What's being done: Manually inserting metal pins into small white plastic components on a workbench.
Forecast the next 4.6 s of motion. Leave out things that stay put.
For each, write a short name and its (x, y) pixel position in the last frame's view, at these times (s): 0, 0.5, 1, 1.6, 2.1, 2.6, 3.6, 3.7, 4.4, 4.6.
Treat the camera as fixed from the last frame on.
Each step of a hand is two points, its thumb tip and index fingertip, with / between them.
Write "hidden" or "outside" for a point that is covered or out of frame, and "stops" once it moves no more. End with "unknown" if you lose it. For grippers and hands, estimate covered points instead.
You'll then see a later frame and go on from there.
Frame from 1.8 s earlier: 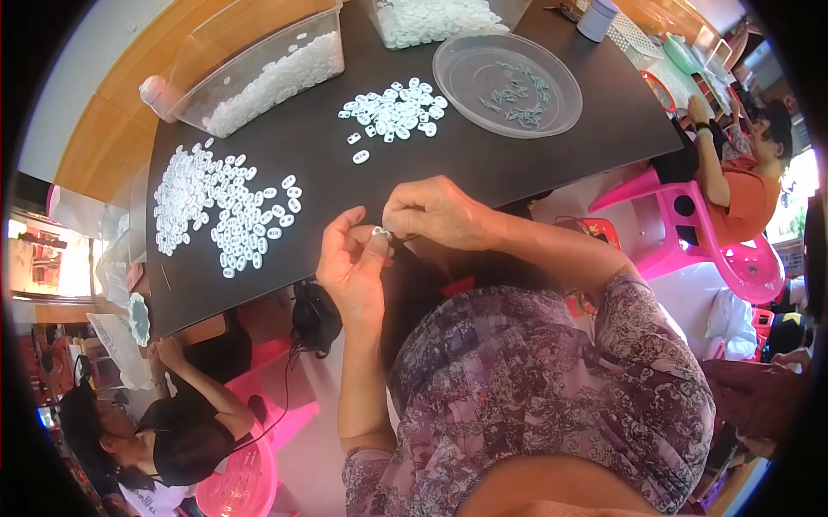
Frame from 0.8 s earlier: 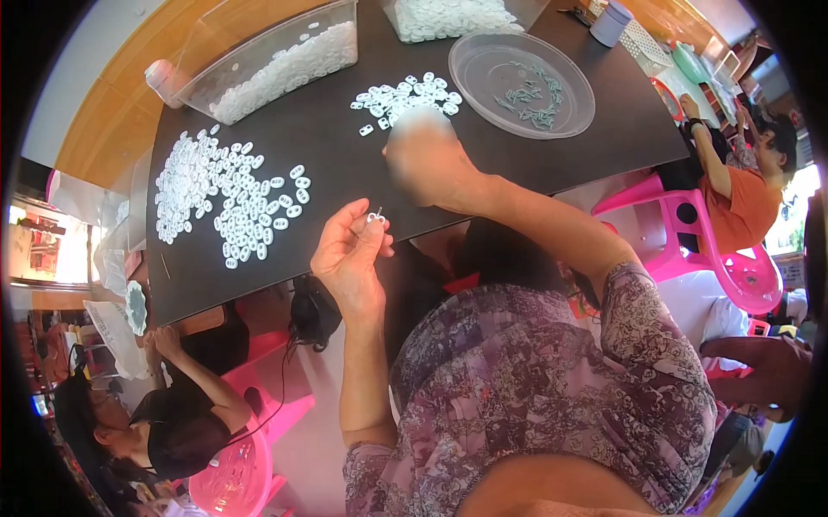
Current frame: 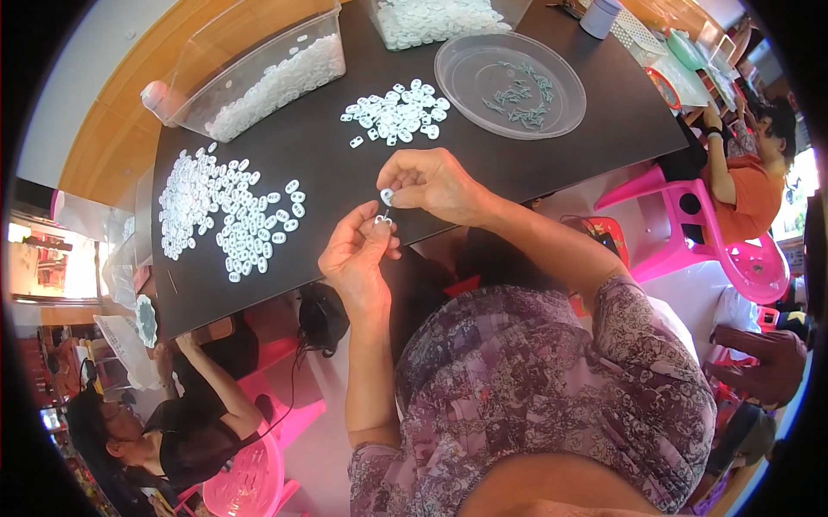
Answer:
white oval plastic component: (383, 221) (398, 220) (398, 220) (394, 222) (401, 221) (402, 217) (424, 206) (425, 206) (417, 219) (416, 222)
white oval two-hole plastic component: (387, 196) (404, 199) (408, 203) (396, 214) (400, 214) (403, 208) (430, 195) (431, 195) (422, 211) (420, 215)
left hand: (383, 219)/(373, 203) (399, 218)/(391, 201) (397, 221)/(385, 204) (398, 219)/(385, 201) (404, 218)/(392, 199) (402, 215)/(393, 199) (419, 206)/(408, 191) (420, 206)/(409, 190) (413, 224)/(398, 203) (409, 227)/(395, 207)
right hand: (391, 199)/(387, 187) (408, 200)/(402, 194) (411, 200)/(399, 196) (401, 208)/(395, 203) (408, 210)/(399, 205) (412, 225)/(404, 210) (434, 210)/(429, 183) (434, 211)/(430, 184) (424, 227)/(423, 199) (421, 230)/(420, 203)

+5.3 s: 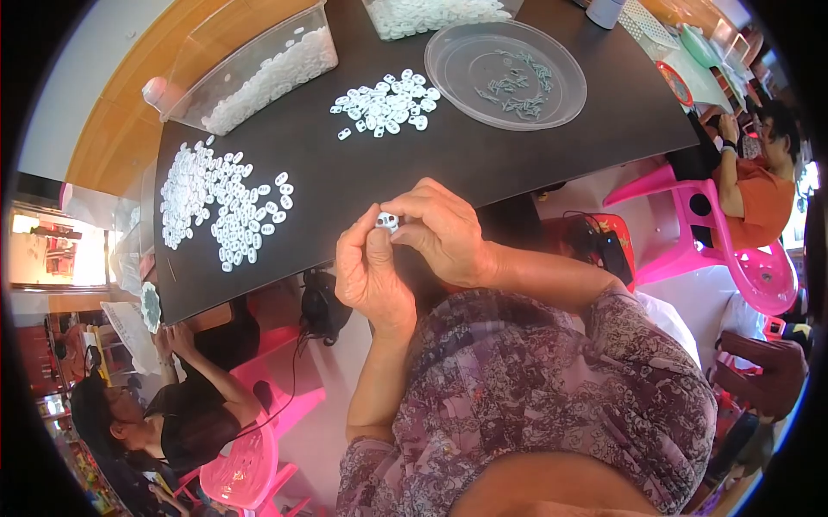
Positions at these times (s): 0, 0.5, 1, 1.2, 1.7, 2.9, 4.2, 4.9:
white oval plastic component: (389, 225) (383, 233) (399, 196) (425, 92) hidden hidden hidden hidden
white oval two-hole plastic component: (387, 220) (383, 230) (399, 194) (425, 90) hidden hidden hidden hidden
white oval plastic component: (344, 133) (344, 133) (344, 133) (344, 133) (343, 138) (395, 184) (402, 199) (404, 199)
left hand: (378, 229)/(373, 211) (374, 243)/(371, 225) (365, 202)/(366, 185) (323, 144)/(326, 117) (336, 137)/(343, 115) (394, 183)/(383, 166) (399, 198)/(399, 192) (400, 197)/(402, 192)
right hand: (392, 235)/(390, 208) (387, 238)/(388, 217) (409, 198)/(409, 180) (434, 95)/(431, 78) outside (414, 185)/(409, 185) (493, 82)/(490, 81) (464, 86)/(467, 86)

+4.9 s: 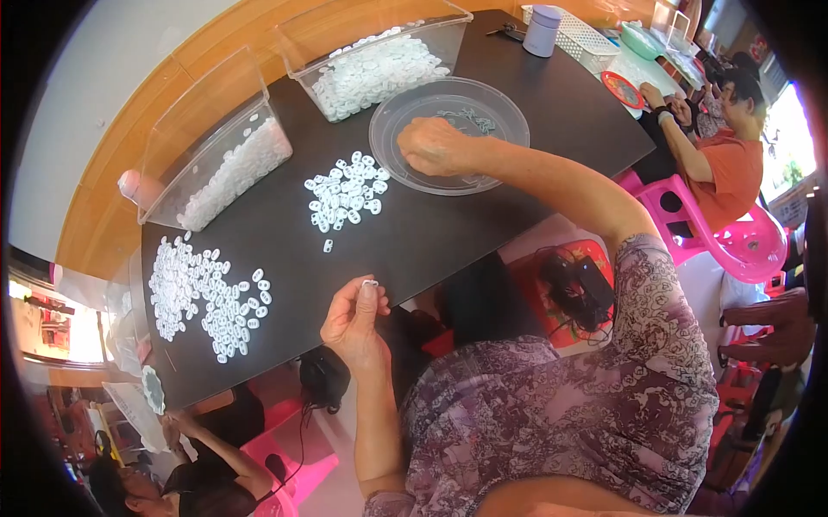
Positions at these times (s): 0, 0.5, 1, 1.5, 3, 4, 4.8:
white oval plastic component: (370, 283) (370, 284) (370, 284) (372, 287) (364, 310) (365, 312) (350, 310)
right hand: (414, 155)/(416, 154) (423, 144)/(419, 140) (416, 127)/(409, 127) (397, 120)/(396, 119) (381, 301)/(376, 290) (376, 309)/(374, 301) (369, 227)/(366, 221)

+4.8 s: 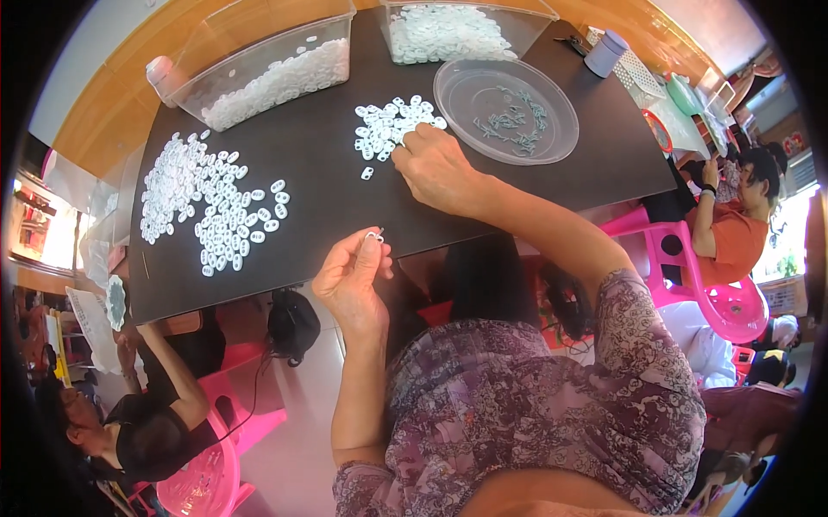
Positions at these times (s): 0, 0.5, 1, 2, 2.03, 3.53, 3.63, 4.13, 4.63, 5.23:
white oval two-hole plastic component: hidden (403, 188) (398, 194) (388, 214) (387, 216) (382, 232) (383, 233) (384, 232) (383, 236) (387, 242)
right hand: (411, 170)/(411, 163) (419, 176)/(406, 177) (408, 191)/(403, 184) (401, 217)/(391, 210) (400, 218)/(390, 211) (396, 231)/(385, 227) (396, 237)/(386, 227) (400, 244)/(387, 222) (396, 250)/(388, 227) (395, 256)/(389, 230)

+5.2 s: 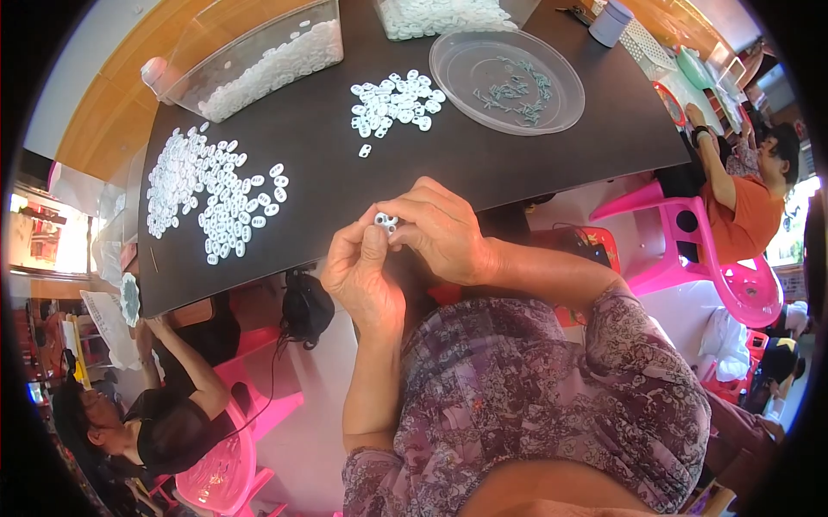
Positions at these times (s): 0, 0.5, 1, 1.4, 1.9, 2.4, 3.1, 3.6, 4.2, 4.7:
white oval plastic component: (389, 225) (384, 228) (383, 232) (385, 234) (375, 230) (376, 221) (379, 210) (377, 211) outside hidden
white oval two-hole plastic component: (384, 220) (381, 222) (380, 228) (383, 230) (373, 226) (375, 219) (378, 208) (376, 210) outside hidden
white oval plastic component: (365, 151) (365, 151) (365, 151) (365, 151) (365, 151) (365, 151) (365, 151) (365, 151) (382, 159) (399, 166)
left hand: (374, 227)/(373, 214) (376, 231)/(370, 213) (369, 236)/(373, 225) (373, 240)/(373, 225) (357, 237)/(362, 228) (359, 225)/(370, 225) (357, 217)/(369, 213) (355, 218)/(366, 214) (366, 162)/(365, 155) (388, 158)/(377, 148)
right hand: (394, 233)/(385, 207) (392, 236)/(381, 207) (392, 239)/(381, 213) (390, 240)/(383, 215) (377, 241)/(373, 213) (376, 227)/(378, 209) (379, 217)/(382, 194) (375, 219)/(379, 201) outside (423, 78)/(418, 77)

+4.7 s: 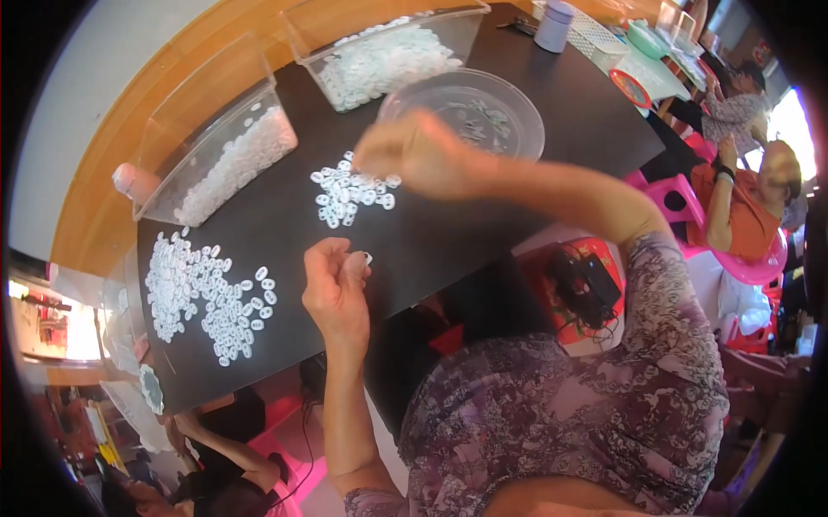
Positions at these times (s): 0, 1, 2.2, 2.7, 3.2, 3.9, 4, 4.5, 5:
white oval plastic component: (367, 258) (388, 267) hidden (378, 269) (371, 290) (372, 299) (371, 299) (373, 303) (372, 308)
small metal pin: hidden hidden hidden (393, 227) (377, 281) (378, 290) (377, 292) (379, 294) (379, 302)
left hand: (356, 252)/(344, 243) (380, 268)/(378, 266) unknown
right hand: (369, 165)/(365, 163) (426, 153)/(423, 152) (402, 155)/(400, 151) (400, 216)/(400, 210) (385, 273)/(376, 261) (388, 287)/(378, 271) (387, 286)/(380, 272) (390, 292)/(381, 278) (388, 298)/(385, 295)

